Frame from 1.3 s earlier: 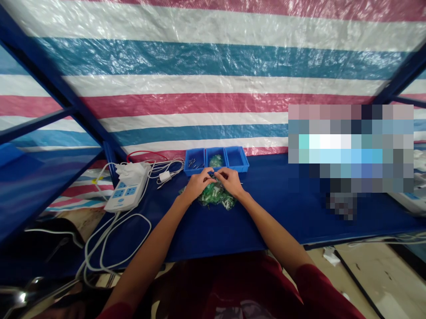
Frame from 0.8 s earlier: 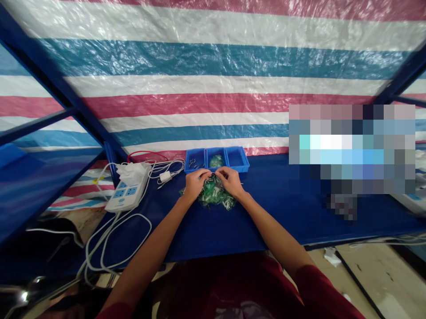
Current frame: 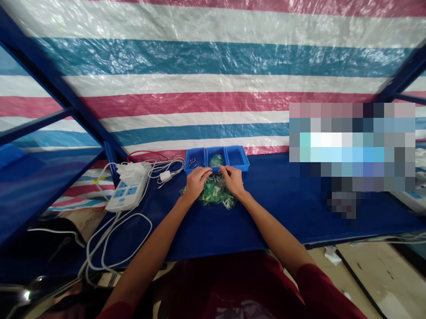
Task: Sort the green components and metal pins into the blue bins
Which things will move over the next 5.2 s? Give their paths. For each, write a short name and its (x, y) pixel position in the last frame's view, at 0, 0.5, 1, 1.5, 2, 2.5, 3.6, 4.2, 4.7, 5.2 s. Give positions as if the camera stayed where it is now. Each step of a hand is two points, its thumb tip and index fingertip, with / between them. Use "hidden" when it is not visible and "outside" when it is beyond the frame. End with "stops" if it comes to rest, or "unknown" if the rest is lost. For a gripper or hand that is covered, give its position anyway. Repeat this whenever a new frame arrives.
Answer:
thin metal pin: (215, 172) (188, 157) hidden hidden hidden hidden hidden hidden hidden hidden
left hand: (211, 172)/(212, 171) (190, 162)/(191, 155) (205, 167)/(207, 167) (209, 174)/(210, 176) (211, 172)/(208, 172) (213, 175)/(212, 174) (202, 171)/(201, 163) (208, 204)/(205, 178) (216, 199)/(210, 174) (215, 198)/(208, 174)
right hand: (221, 166)/(219, 174) (222, 166)/(220, 174) (213, 181)/(213, 181) (218, 173)/(216, 175) (216, 170)/(216, 175) (219, 168)/(219, 174) (219, 171)/(220, 175) (221, 202)/(224, 177) (217, 198)/(223, 174) (218, 199)/(218, 179)

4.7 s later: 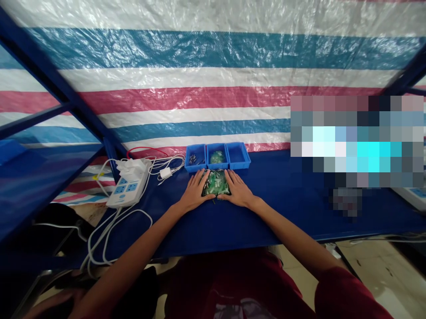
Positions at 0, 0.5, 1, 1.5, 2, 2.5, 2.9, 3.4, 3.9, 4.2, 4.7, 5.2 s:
small clear bag of green components: hidden hidden (218, 181) (217, 164) (214, 167) (212, 163) (212, 165) (213, 164) (214, 165) stops
left hand: (216, 196)/(210, 171) (215, 195)/(208, 171) (210, 188)/(206, 169) (207, 167)/(206, 157) (210, 165)/(207, 158) (211, 167)/(209, 168) (211, 166)/(207, 160) (212, 167)/(210, 168) (207, 164)/(211, 167) (214, 170)/(212, 167) (212, 168)/(212, 170) (209, 165)/(208, 162)
right hand: (217, 195)/(224, 171) (218, 196)/(218, 176) (221, 183)/(218, 184) (221, 156)/(219, 161) (223, 165)/(212, 158) (215, 164)/(216, 170) (222, 167)/(210, 158) (217, 167)/(218, 168) (220, 167)/(218, 167) (221, 166)/(218, 163) (220, 167)/(217, 167) (218, 170)/(215, 168)

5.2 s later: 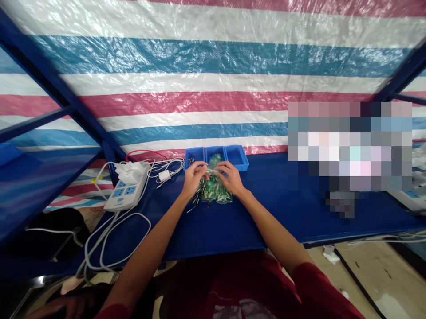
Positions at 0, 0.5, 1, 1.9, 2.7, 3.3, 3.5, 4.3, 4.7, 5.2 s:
small clear bag of green components: (212, 171) (213, 170) (213, 168) (213, 166) (215, 160) stops
left hand: (208, 167)/(207, 165) (209, 167)/(208, 167) (212, 171)/(208, 164) (200, 163)/(201, 164) (203, 181)/(199, 182) (201, 185)/(202, 190) (215, 167)/(214, 169) (209, 167)/(209, 167) stops
right hand: (217, 172)/(213, 170) (220, 171)/(215, 168) (221, 168)/(218, 164) (215, 169)/(217, 171) (214, 178)/(213, 179) (219, 170)/(216, 172) (219, 167)/(216, 168) (216, 166)/(216, 169) (214, 169)/(213, 172) (214, 170)/(214, 176)

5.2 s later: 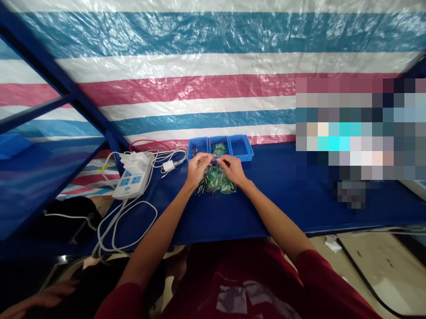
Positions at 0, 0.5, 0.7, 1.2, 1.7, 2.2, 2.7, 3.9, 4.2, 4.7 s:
left hand: (212, 157)/(212, 158) (213, 159)/(214, 156) (214, 160)/(212, 154) (214, 160)/(213, 165) (214, 160)/(213, 162) (216, 164)/(214, 157) (213, 162)/(213, 160) (212, 168)/(211, 170) (209, 157)/(208, 159) (211, 157)/(208, 158)

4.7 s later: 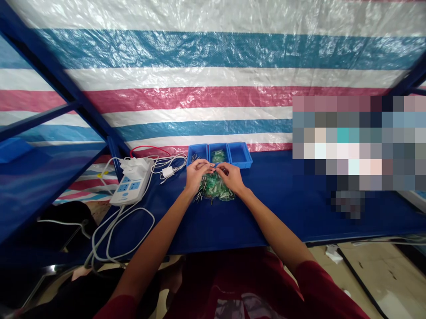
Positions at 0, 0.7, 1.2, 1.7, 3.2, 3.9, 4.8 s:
thin metal pin: (214, 167) (214, 166) (215, 168) (216, 165) (215, 168) (199, 157) hidden
left hand: (211, 164)/(208, 164) (211, 167)/(211, 171) (212, 167)/(211, 169) (214, 167)/(213, 169) (213, 168)/(212, 169) (196, 158)/(197, 158) (204, 171)/(204, 172)

